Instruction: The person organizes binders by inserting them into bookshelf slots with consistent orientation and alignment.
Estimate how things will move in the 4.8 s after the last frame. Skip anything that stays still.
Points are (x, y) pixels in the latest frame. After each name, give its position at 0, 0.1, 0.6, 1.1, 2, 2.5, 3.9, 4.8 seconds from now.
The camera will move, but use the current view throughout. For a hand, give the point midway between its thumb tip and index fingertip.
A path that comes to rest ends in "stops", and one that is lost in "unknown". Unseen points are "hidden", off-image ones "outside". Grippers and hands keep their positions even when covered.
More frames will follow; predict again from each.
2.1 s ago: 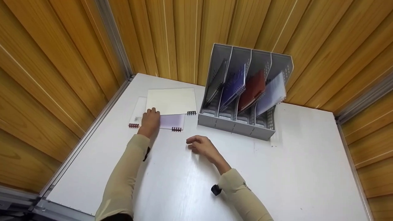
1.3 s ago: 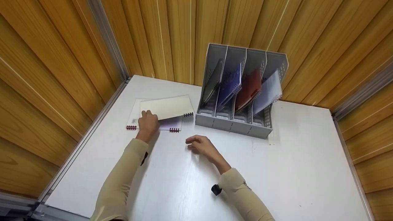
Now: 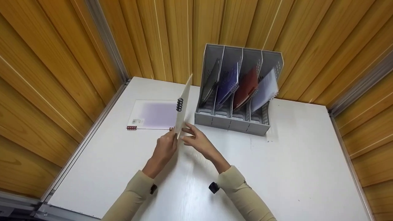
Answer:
white binder notebook with black rings: (183, 106) (192, 107) (208, 113) (213, 119) (247, 112) (274, 110) (285, 91) (267, 84)
left hand: (180, 133) (183, 134) (192, 140) (201, 146) (201, 145) (196, 123) (200, 114) (201, 114)
right hand: (186, 132) (187, 131) (194, 134) (205, 136) (248, 130) (275, 126) (285, 106) (265, 100)

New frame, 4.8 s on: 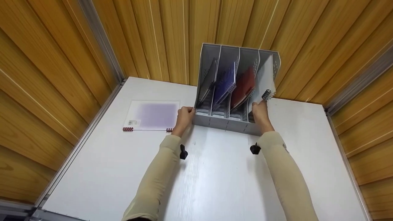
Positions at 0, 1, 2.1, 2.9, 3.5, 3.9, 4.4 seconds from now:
left hand: (198, 114) (197, 114) (199, 113) (177, 123) (139, 130) (136, 131) (135, 133)
right hand: (262, 100) (262, 110) (258, 117) (219, 132) (204, 139) (195, 140) (194, 141)

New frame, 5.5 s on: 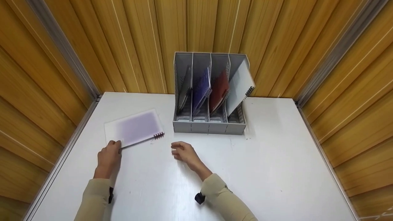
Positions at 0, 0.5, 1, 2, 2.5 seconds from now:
lavender binder notebook with red rings: (133, 129) (132, 127) (136, 126) (153, 131) (160, 130)
left hand: (122, 150) (120, 149) (128, 149) (147, 157) (152, 157)
right hand: (177, 149) (174, 148) (159, 149) (155, 143) (160, 143)

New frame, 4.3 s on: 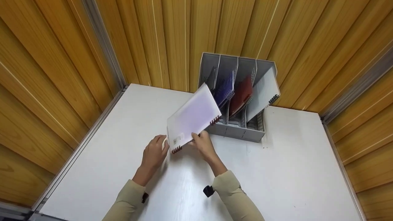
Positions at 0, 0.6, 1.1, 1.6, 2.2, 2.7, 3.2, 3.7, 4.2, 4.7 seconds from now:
lavender binder notebook with red rings: (193, 118) (219, 116) (235, 118) (252, 122) (272, 122) (283, 108) (276, 95) (263, 95) stops
left hand: (170, 141) (185, 129) (195, 122) stops
right hand: (195, 133) (219, 134) (235, 136) (249, 139) (268, 139) (278, 129) (273, 115) (269, 111) (258, 113) (260, 115)

